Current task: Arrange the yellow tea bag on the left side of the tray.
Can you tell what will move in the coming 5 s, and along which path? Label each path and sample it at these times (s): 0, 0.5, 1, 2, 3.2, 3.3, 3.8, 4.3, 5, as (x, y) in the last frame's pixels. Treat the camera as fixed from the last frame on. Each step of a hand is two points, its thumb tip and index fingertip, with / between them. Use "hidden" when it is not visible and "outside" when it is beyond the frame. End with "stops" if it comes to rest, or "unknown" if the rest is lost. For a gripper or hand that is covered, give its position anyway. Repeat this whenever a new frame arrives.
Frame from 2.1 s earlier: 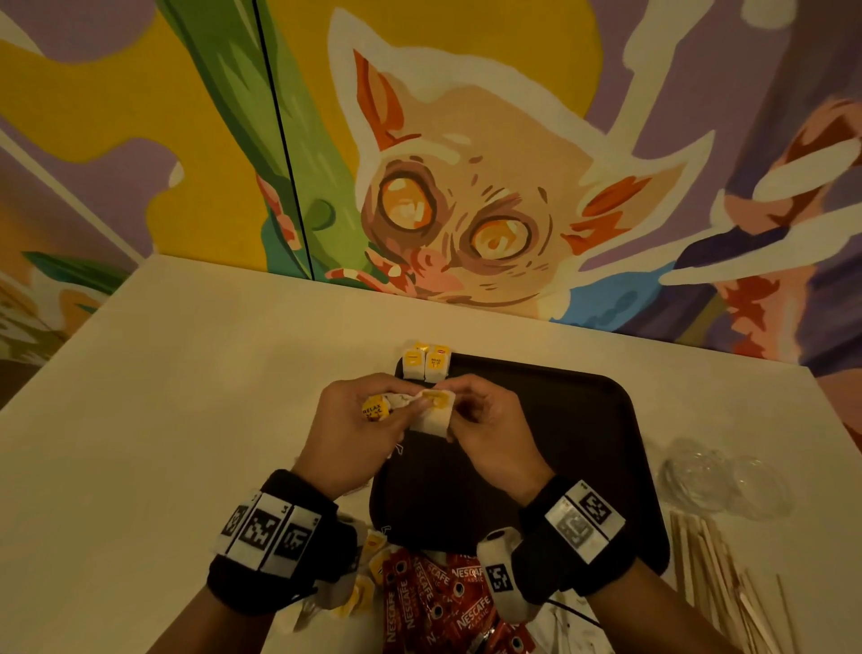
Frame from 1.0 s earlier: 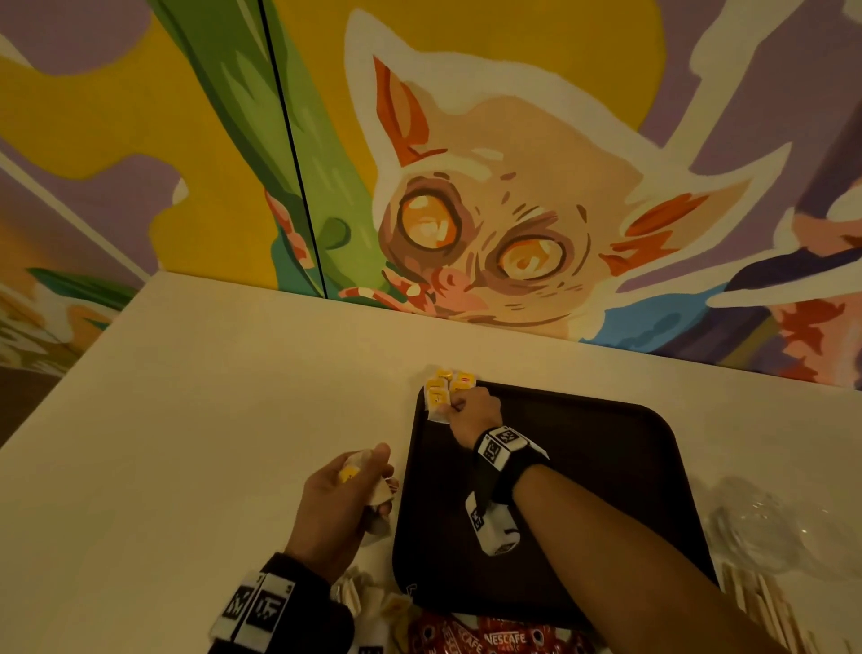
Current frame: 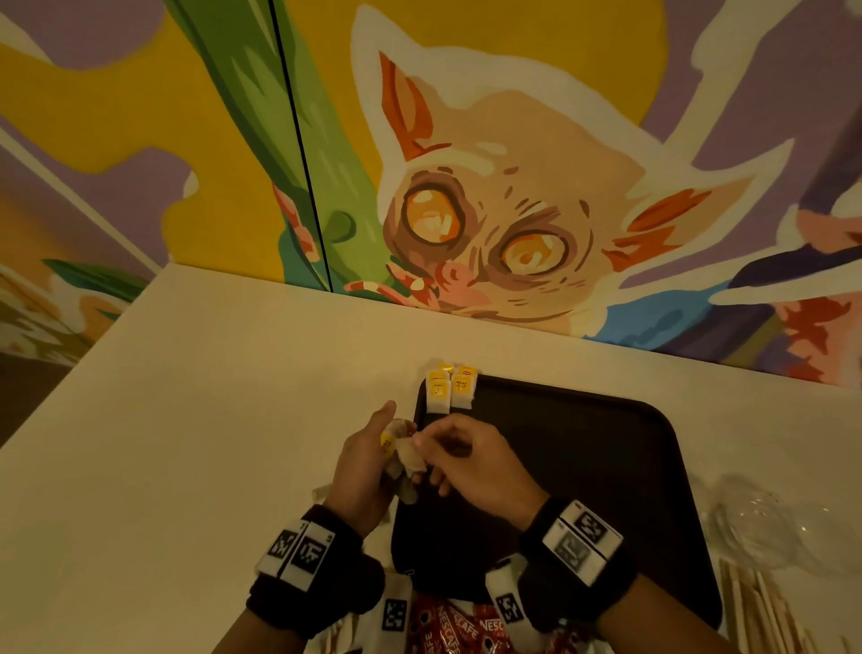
bunch of yellow-tagged tea bags: (393, 440) (399, 461) (400, 468) (410, 479) (394, 445) (390, 449) (378, 446) (385, 440) (400, 486)
yellow-tagged tea bag: (411, 456) (449, 465) (449, 497) (449, 509) (464, 406) (462, 402) (462, 398) (460, 395) (466, 421)
left hand: (395, 401)/(426, 432) (437, 437)/(436, 447) (452, 472)/(458, 459) (450, 490)/(457, 486) (422, 429)/(423, 432) (419, 433)/(420, 436) (407, 431)/(408, 433) (417, 435)/(405, 404) (444, 481)/(442, 453)
right hand: (417, 437)/(416, 436) (457, 455)/(442, 454) (456, 497)/(447, 481) (486, 492)/(472, 488) (467, 402)/(463, 410) (468, 401)/(466, 406) (462, 404)/(469, 399) (467, 398)/(479, 393) (437, 467)/(432, 462)

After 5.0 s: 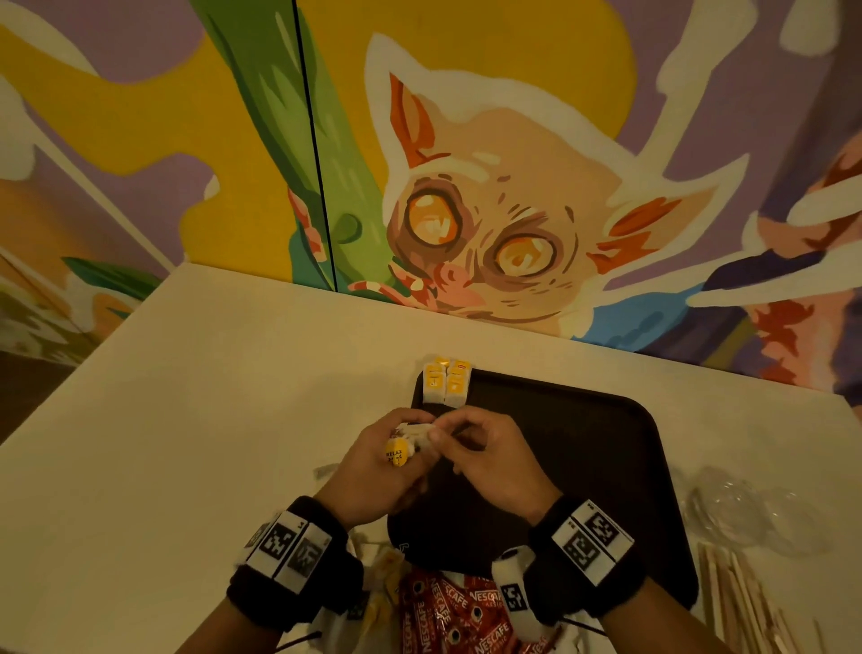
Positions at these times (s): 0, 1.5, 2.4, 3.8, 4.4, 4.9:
bunch of yellow-tagged tea bags: (399, 449) (403, 435) (399, 432) (342, 429) (359, 427) (396, 439)
yellow-tagged tea bag: (420, 433) (439, 437) (457, 438) (430, 394) stops
left hand: (439, 444)/(437, 421) (444, 431)/(449, 425) (450, 429)/(455, 417) (371, 417)/(371, 417) (392, 426)/(385, 397) (436, 462)/(418, 408)
right hand: (432, 433)/(428, 429) (449, 424)/(445, 415) (458, 416)/(452, 407) (434, 399)/(435, 403) (443, 393)/(452, 387) (397, 441)/(392, 421)

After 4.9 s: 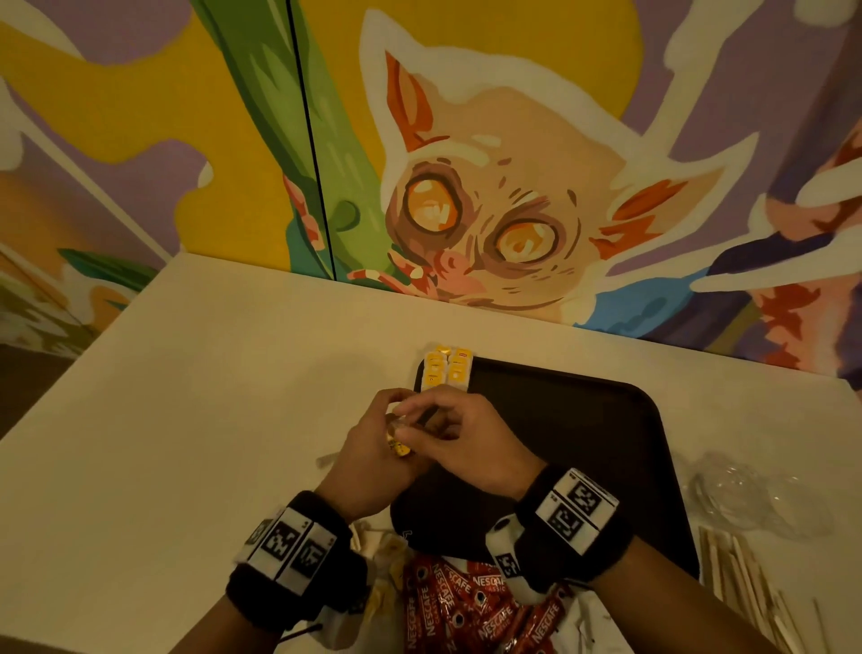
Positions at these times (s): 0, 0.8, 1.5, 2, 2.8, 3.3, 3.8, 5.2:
bunch of yellow-tagged tea bags: (397, 429) (396, 463) (383, 422) (381, 426) (382, 426) (386, 406) (382, 412) (383, 414)
yellow-tagged tea bag: hidden (416, 444) (425, 428) (433, 434) (433, 426) (449, 426) (445, 430) (421, 433)
left hand: (438, 451)/(419, 397) (425, 456)/(438, 414) (394, 401)/(403, 422) (389, 417)/(422, 386) (424, 413)/(432, 404) (395, 389)/(398, 411) (408, 391)/(410, 417) (407, 391)/(394, 429)
right hand: (398, 431)/(393, 411) (427, 432)/(421, 421) (445, 419)/(442, 413) (450, 421)/(436, 406) (452, 431)/(447, 402) (462, 421)/(448, 407) (455, 425)/(445, 418) (414, 426)/(412, 430)

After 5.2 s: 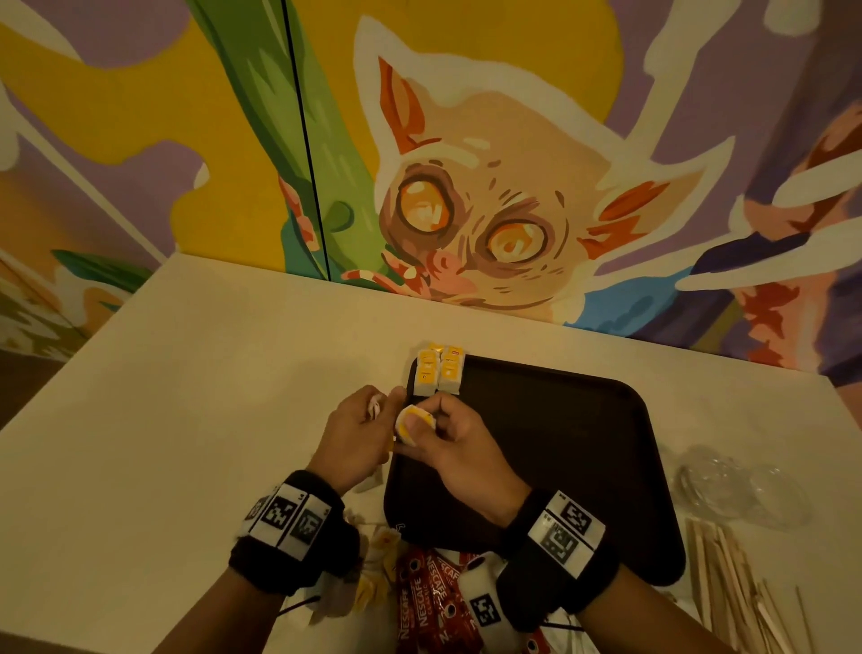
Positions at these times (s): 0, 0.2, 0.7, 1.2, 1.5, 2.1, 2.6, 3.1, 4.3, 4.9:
bunch of yellow-tagged tea bags: (376, 406) (352, 407) (382, 406) (385, 409) (388, 420) (389, 407) (366, 410) (365, 410) (395, 428) (380, 423)
yellow-tagged tea bag: (414, 423) (422, 418) (428, 417) (419, 424) (418, 428) (436, 408) (439, 393) (449, 383) stops
yellow-tagged tea bag: hidden hidden hidden hidden hidden hidden hidden hidden (405, 428) (414, 444)
left hand: (399, 384)/(387, 420) (383, 386)/(368, 416) (427, 404)/(431, 393) (423, 413)/(424, 413) (423, 423)/(423, 418) (428, 395)/(433, 393) (391, 391)/(395, 397) (383, 399)/(391, 410) (427, 445)/(416, 417) (396, 412)/(413, 437)
right hand: (406, 416)/(404, 421) (416, 413)/(411, 413) (427, 411)/(424, 401) (439, 426)/(430, 420) (453, 427)/(444, 426) (441, 410)/(425, 401) (441, 395)/(436, 394) (450, 388)/(453, 397) (408, 419)/(409, 421) (427, 439)/(426, 436)

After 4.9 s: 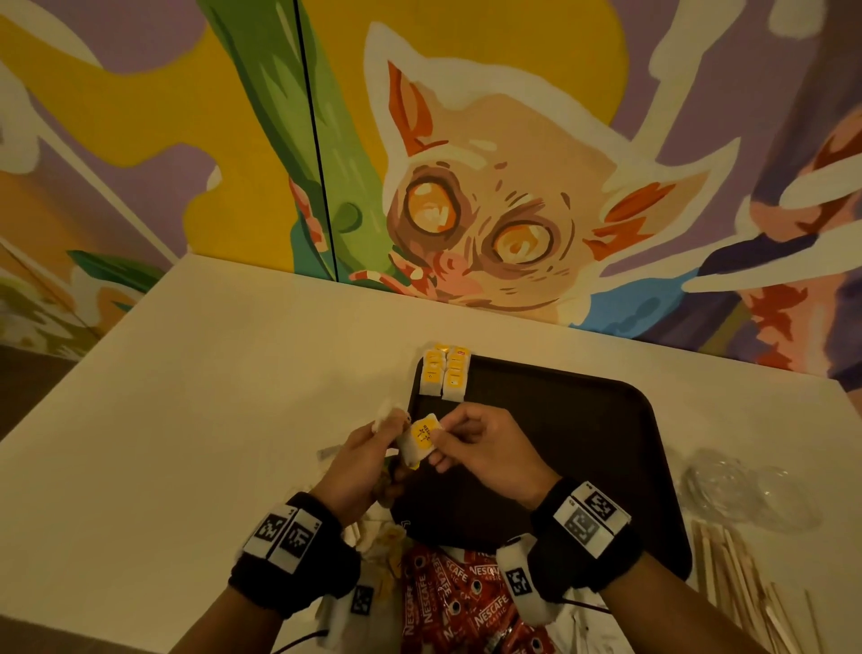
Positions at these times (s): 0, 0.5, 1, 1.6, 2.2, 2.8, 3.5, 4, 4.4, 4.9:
yellow-tagged tea bag: (420, 440) (426, 445) (428, 432) (418, 434) (430, 423) (441, 412) (438, 414) (437, 412) (432, 387) (428, 383)
left hand: (403, 409)/(419, 433) (409, 426)/(437, 415) (416, 413)/(431, 424) (414, 403)/(419, 440) (421, 414)/(434, 419) (432, 428)/(439, 418) (432, 405)/(431, 402) (399, 394)/(411, 403) (366, 405)/(389, 428) (367, 403)/(387, 424)
right hand: (433, 435)/(432, 432) (435, 442)/(436, 438) (438, 439)/(436, 439) (458, 412)/(451, 410) (443, 411)/(434, 405) (449, 405)/(442, 402) (444, 413)/(436, 403) (439, 412)/(435, 408) (436, 390)/(434, 389) (437, 390)/(439, 387)

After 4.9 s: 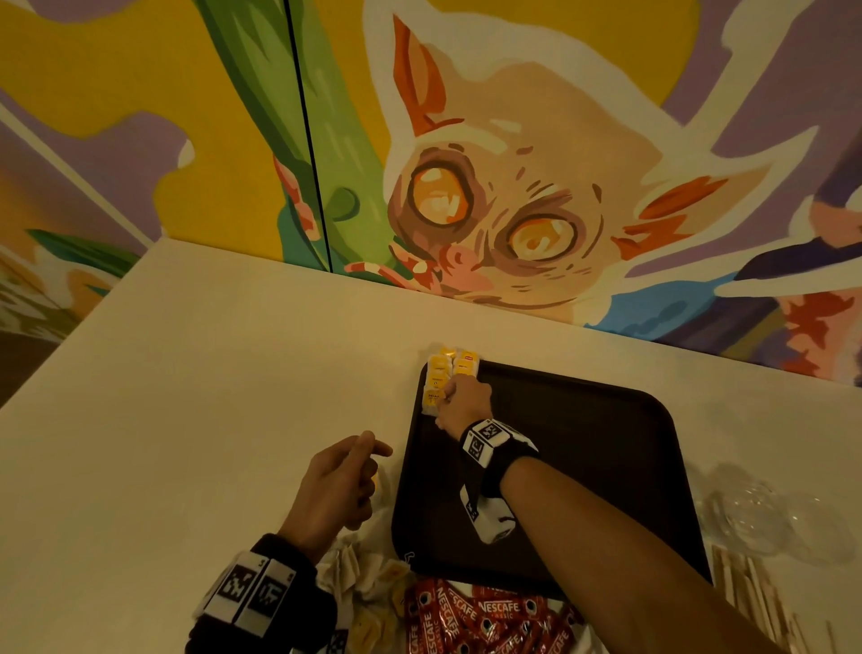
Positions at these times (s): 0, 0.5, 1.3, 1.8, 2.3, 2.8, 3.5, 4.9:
yellow-tagged tea bag: hidden (375, 454) (413, 470) (429, 471) (414, 472) (401, 451) (431, 449) (462, 410)
left hand: (368, 433)/(390, 455) (357, 401)/(408, 423) (402, 433)/(417, 483) (425, 461)/(431, 456) (414, 456)/(422, 463) (400, 439)/(407, 440) (411, 437)/(423, 429) (389, 434)/(395, 434)
right hand: (442, 401)/(444, 397) (418, 400)/(416, 400) (433, 465)/(421, 456) (459, 476)/(449, 453) (437, 470)/(425, 454) (456, 480)/(439, 467) (447, 442)/(449, 426) (465, 418)/(471, 413)

